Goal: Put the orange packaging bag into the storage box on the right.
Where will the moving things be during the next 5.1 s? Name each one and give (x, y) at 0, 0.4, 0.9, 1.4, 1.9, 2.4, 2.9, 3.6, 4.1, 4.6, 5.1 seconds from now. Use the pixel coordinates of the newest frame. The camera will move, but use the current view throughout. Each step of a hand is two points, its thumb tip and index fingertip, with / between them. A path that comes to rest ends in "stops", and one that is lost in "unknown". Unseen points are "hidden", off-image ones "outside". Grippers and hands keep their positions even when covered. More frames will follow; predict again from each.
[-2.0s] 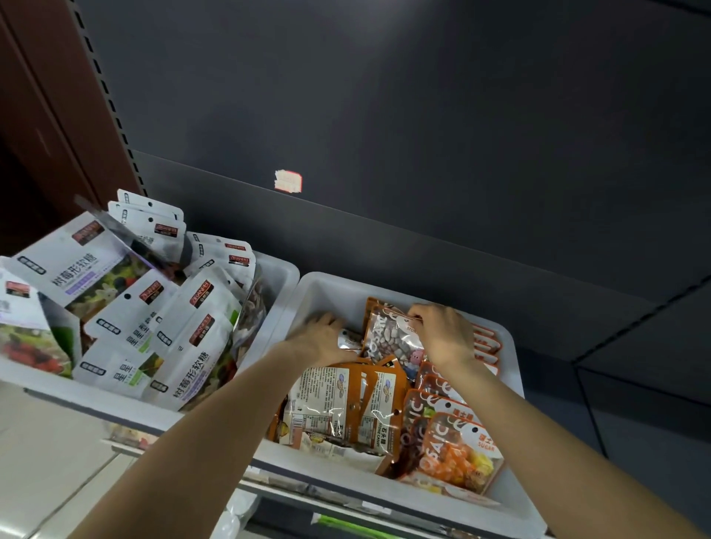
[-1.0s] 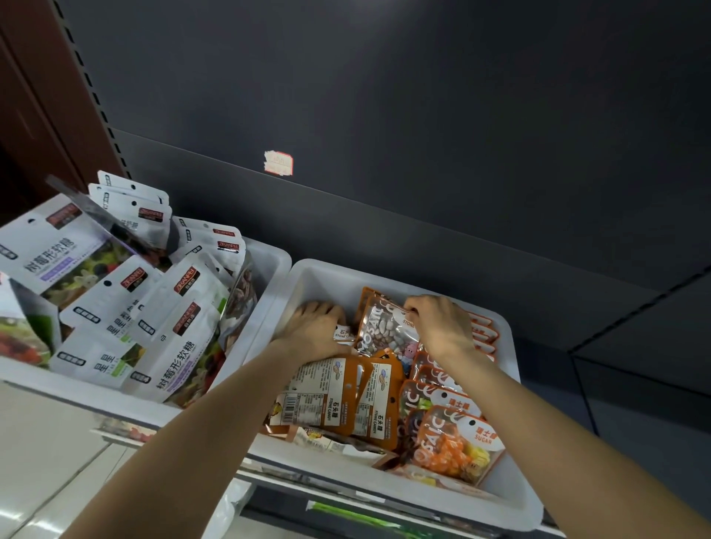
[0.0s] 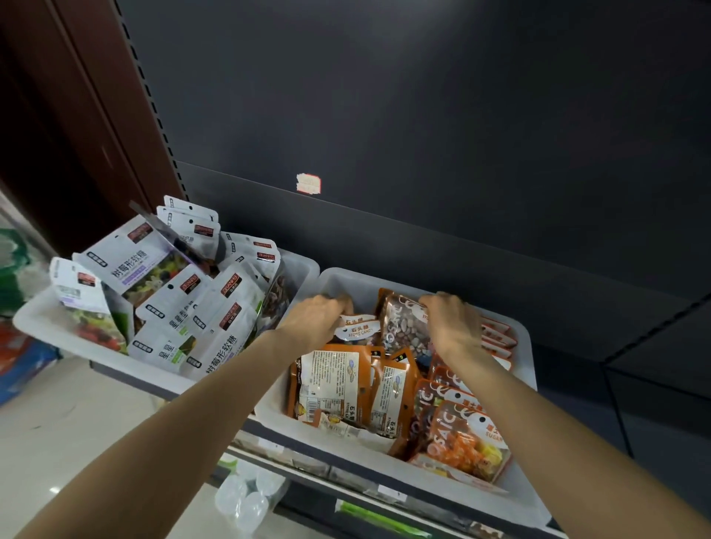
orange stone candy pouch: (404, 323) (401, 318) (390, 317) (385, 314) (380, 296) (398, 304) stops
bunch of orange stone candy pouches: (355, 330) (360, 320) (350, 327) (356, 319) (351, 325) (357, 313) (349, 324) (349, 324) (349, 324) hidden hidden
orange stone candy pouch: hidden hidden hidden hidden hidden hidden (363, 372) (370, 368) (369, 338) (359, 325) (357, 327)
left hand: (348, 315)/(351, 307) (355, 308)/(355, 283) (349, 317)/(351, 313) (346, 303)/(361, 283) (344, 310)/(360, 303) (355, 308)/(367, 278) (354, 382)/(361, 343) (346, 398)/(357, 358) (346, 395)/(353, 352) (350, 379)/(348, 364) (345, 377)/(347, 356)
right hand: (424, 321)/(422, 307) (418, 302)/(414, 310) (405, 303)/(400, 294) (396, 312)/(392, 287) (399, 286)/(397, 289) (388, 330)/(385, 318) (387, 372)/(381, 346) (372, 349)/(368, 342) (395, 335)/(394, 339) (381, 356)/(375, 335) (401, 361)/(388, 322)

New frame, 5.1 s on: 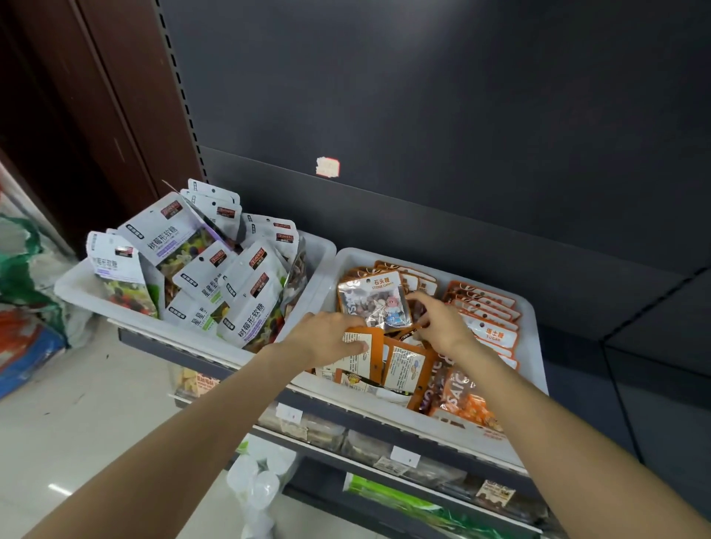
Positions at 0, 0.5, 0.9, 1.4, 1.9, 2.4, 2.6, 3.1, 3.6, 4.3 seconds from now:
orange stone candy pouch: hidden (384, 319) (379, 300) (375, 311) (371, 310) (376, 314) (378, 315) (393, 304) (417, 294) (427, 297)
left hand: (367, 342)/(367, 326) (371, 344)/(370, 332) (366, 344)/(366, 328) (369, 341)/(375, 314) (368, 337)/(371, 310) (369, 339)/(372, 310) (367, 338)/(374, 310) (365, 342)/(368, 326) (376, 324)/(368, 330) (373, 315)/(378, 322)
right hand: (417, 332)/(405, 297) (405, 308)/(403, 294) (391, 315)/(408, 286) (382, 302)/(373, 287) (375, 319)/(391, 281) (387, 311)/(393, 300) (390, 315)/(389, 302) (416, 295)/(420, 285) (449, 294)/(452, 269) (456, 296)/(454, 283)

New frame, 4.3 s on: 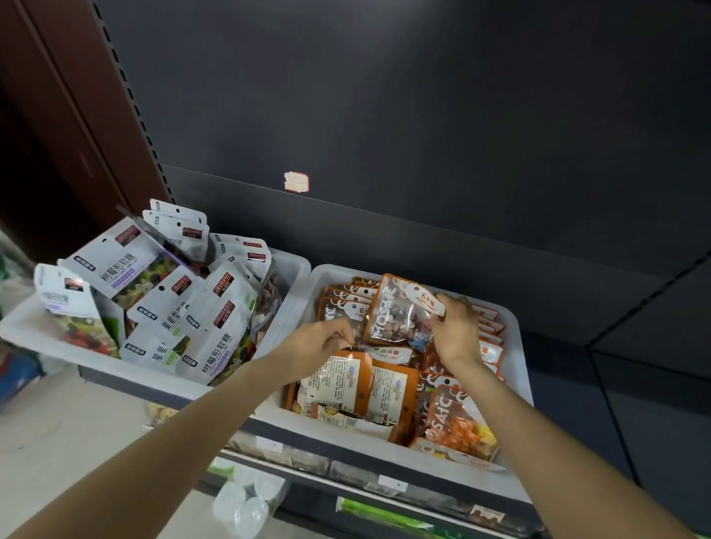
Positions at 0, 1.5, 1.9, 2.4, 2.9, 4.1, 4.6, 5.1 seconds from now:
orange stone candy pouch: (403, 313) (404, 321) (406, 319) (389, 324) (372, 346) hidden hidden hidden
orange stone candy pouch: hidden hidden hidden hidden hidden (412, 326) (421, 296) (387, 333)
left hand: (346, 338)/(351, 346) (354, 354)/(352, 334) (352, 345)/(346, 346) (335, 347)/(344, 350) (327, 352)/(338, 338) (369, 336)/(360, 292) (354, 321)/(360, 318) (356, 343)/(367, 340)
right hand: (433, 311)/(431, 296) (433, 312)/(434, 308) (435, 312)/(437, 307) (409, 312)/(407, 305) (391, 329)/(379, 322) (444, 299)/(434, 294) (445, 279)/(441, 283) (401, 311)/(392, 306)

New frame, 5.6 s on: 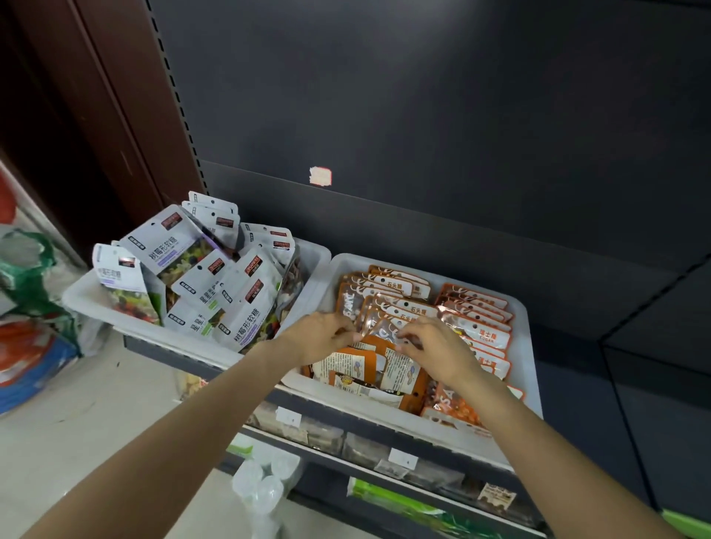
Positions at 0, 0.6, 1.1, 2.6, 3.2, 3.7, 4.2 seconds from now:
orange stone candy pouch: (401, 372) (404, 315) (414, 300) (393, 307) hidden hidden hidden
orange stone candy pouch: hidden hidden (351, 336) (352, 346) (409, 316) (435, 282) (384, 307)
left hand: (356, 336)/(353, 336) (382, 344)/(385, 310) (378, 280)/(379, 270) (344, 322)/(351, 324) (403, 325)/(410, 318) (369, 320)/(377, 313) (341, 341)/(343, 330)
right hand: (396, 342)/(394, 327) (426, 298)/(420, 289) (442, 291)/(440, 291) (415, 309)/(416, 288) (421, 294)/(425, 305) (455, 272)/(444, 264) (391, 308)/(383, 293)

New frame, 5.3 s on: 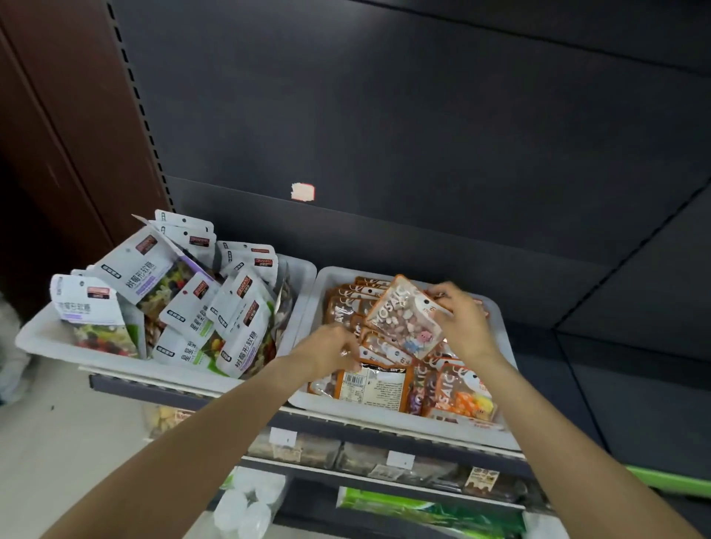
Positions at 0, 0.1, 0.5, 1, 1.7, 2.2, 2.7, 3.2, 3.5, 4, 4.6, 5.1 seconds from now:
orange stone candy pouch: (407, 318) (397, 321) (399, 328) (386, 359) hidden hidden hidden hidden hidden hidden hidden hidden
orange stone candy pouch: (373, 388) (373, 387) (353, 332) (372, 311) (387, 316) (392, 327) (392, 327) hidden hidden hidden hidden hidden
bunch of orange stone candy pouches: hidden hidden hidden (382, 351) (382, 349) (371, 370) (363, 375) (364, 367) (361, 373) (367, 372) (370, 367) (367, 363)
left hand: (357, 365)/(359, 356) (354, 360)/(359, 362) (331, 302)/(334, 304) (351, 310)/(355, 308) (366, 356)/(361, 314) (347, 357)/(349, 346) (346, 355)/(351, 347) (349, 332)/(344, 304) (350, 317)/(354, 291) (359, 342)/(356, 332) (343, 352)/(333, 299) (360, 354)/(356, 308)
right hand: (433, 309)/(424, 292) (421, 315)/(412, 303) (413, 313)/(398, 299) (401, 307)/(397, 307) (401, 356)/(403, 319) (377, 348)/(368, 350) (367, 369)/(363, 358) (384, 322)/(380, 317) (376, 322)/(363, 329) (383, 306)/(399, 283) (399, 313)/(400, 282) (393, 334)/(386, 331)

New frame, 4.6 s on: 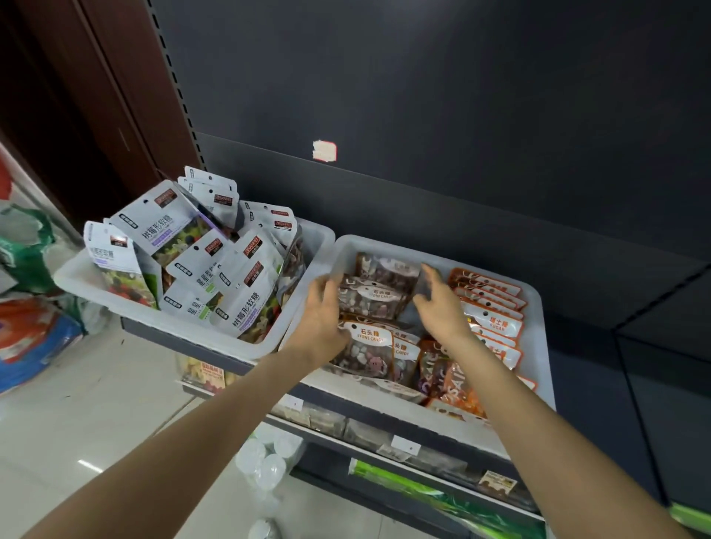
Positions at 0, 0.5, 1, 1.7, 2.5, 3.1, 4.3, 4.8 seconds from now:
bunch of orange stone candy pouches: (372, 348) (373, 343) (379, 333) (380, 331) (373, 329) (380, 325) (395, 321) (391, 318)
orange stone candy pouch: hidden hidden hidden hidden (341, 333) (346, 328) (349, 338) (344, 317)
white plastic storage box: (424, 345) (424, 345) (429, 336) (429, 336) (438, 332) stops
left hand: (347, 328)/(342, 271) (366, 332)/(369, 283) (362, 321)/(372, 279) (348, 308)/(347, 307) (347, 328)/(351, 284) (362, 340)/(359, 279) (343, 300)/(353, 293) (324, 275)/(340, 282)
right hand: (414, 294)/(421, 259) (405, 315)/(399, 311) (405, 317)/(399, 284) (406, 306)/(407, 299) (386, 326)/(360, 280) (392, 317)/(360, 275) (417, 311)/(387, 268) (421, 313)/(384, 270)

